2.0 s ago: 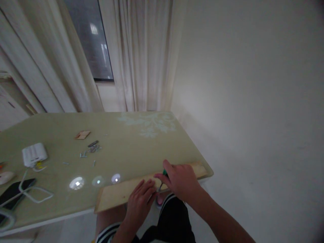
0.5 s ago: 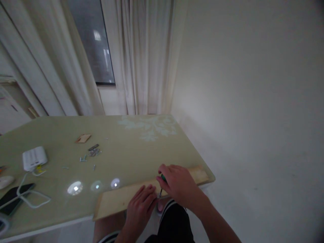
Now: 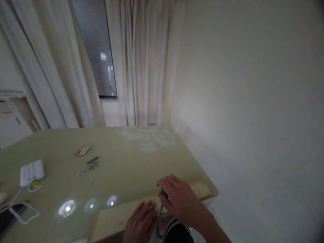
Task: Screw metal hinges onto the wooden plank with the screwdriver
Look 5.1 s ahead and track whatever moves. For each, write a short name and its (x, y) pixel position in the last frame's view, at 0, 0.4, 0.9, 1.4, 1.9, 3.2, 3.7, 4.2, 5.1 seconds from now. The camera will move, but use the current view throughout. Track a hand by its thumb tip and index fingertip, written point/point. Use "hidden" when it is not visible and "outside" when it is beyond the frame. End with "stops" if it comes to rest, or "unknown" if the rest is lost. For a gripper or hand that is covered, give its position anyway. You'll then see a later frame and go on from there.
long wooden plank: (151, 207) (151, 206) (150, 207) (150, 207) (150, 206) hidden hidden hidden (146, 176)
green-handled screwdriver: (163, 198) (165, 199) (162, 201) (163, 203) (165, 198) (166, 196) (164, 201) (161, 208) (153, 166)
right hand: (161, 194)/(159, 189) (161, 190)/(162, 190) (160, 195)/(159, 191) (161, 202)/(159, 198) (162, 196)/(161, 192) (162, 193)/(163, 191) (160, 198)/(160, 194) (159, 198)/(156, 192) (151, 160)/(149, 158)

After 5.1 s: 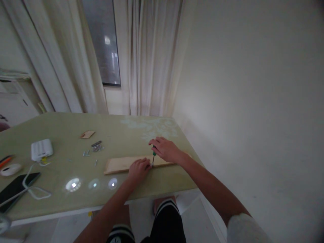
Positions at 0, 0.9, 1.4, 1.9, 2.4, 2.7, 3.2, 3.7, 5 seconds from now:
long wooden plank: (147, 163) (149, 153) stops
green-handled screwdriver: (154, 153) (156, 143) (152, 140) (155, 138) (158, 141) (156, 139) stops
left hand: (149, 166)/(150, 165) (153, 157)/(150, 156) (152, 155)/(153, 157) stops
right hand: (152, 148)/(151, 145) (154, 140)/(157, 132) (151, 140)/(151, 137) (153, 139)/(153, 138) (153, 140)/(156, 139) (155, 139)/(157, 139) (154, 139)/(155, 138) stops

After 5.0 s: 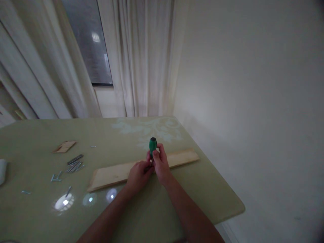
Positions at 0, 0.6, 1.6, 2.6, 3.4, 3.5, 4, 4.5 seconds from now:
right hand: (153, 151)/(153, 149) (153, 150)/(147, 154) (154, 150)/(150, 150) (158, 149)/(152, 151) (157, 149)/(156, 146) (159, 147)/(155, 147) (158, 148)/(152, 150) (159, 147)/(152, 147)

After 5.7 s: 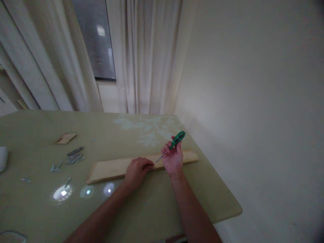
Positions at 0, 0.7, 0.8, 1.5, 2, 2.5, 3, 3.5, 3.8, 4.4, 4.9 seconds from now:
small metal hinge: (151, 167) (150, 166) (150, 167) (150, 168) (148, 168) (146, 166) (144, 164) (144, 164) (144, 164) (145, 167) hidden
small metal screw: hidden hidden hidden (152, 163) (149, 161) (133, 155) (116, 149) (99, 143) hidden hidden hidden
left hand: (152, 166)/(153, 166) (152, 166)/(153, 166) (151, 167)/(153, 166) (151, 161)/(150, 163) (149, 161)/(149, 162) (146, 160)/(146, 161) (144, 159)/(145, 160) (102, 144)/(103, 143) (89, 156)/(91, 155) (150, 171)/(153, 164) (137, 160)/(145, 158)

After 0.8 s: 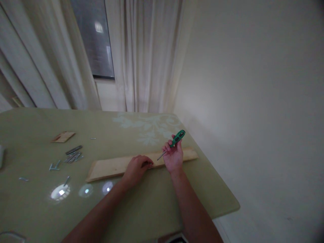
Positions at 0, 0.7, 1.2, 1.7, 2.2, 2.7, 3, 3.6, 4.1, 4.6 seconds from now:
small metal screw: hidden (151, 161) (149, 160) (132, 154) (115, 148) (98, 142) hidden hidden hidden hidden
left hand: (151, 165)/(153, 164) (151, 160)/(150, 161) (148, 159)/(149, 160) (146, 158)/(146, 159) (143, 157)/(144, 159) (101, 143)/(102, 141) (89, 155)/(90, 153) (150, 169)/(153, 162) (137, 158)/(145, 156) unknown

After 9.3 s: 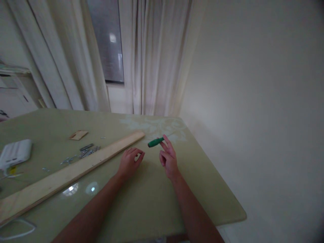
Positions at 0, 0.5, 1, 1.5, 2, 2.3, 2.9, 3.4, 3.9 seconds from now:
green-handled screwdriver: (160, 140) (157, 142) (152, 146) (155, 149) (155, 151) (155, 149) (154, 149) (154, 153) (150, 148)
left hand: (143, 153)/(143, 156) (142, 150)/(145, 152) (152, 157)/(153, 156) (154, 159)/(154, 155) (153, 158)/(151, 153) (152, 156)/(152, 154) (152, 157)/(150, 152) (149, 157)/(148, 154) (142, 151)/(142, 150)
right hand: (160, 151)/(163, 136) (158, 153)/(159, 138) (152, 155)/(150, 147) (155, 149)/(154, 147) (153, 151)/(151, 148) (154, 150)/(152, 148) (153, 150)/(153, 145) (176, 141)/(169, 142) (157, 148)/(154, 145)

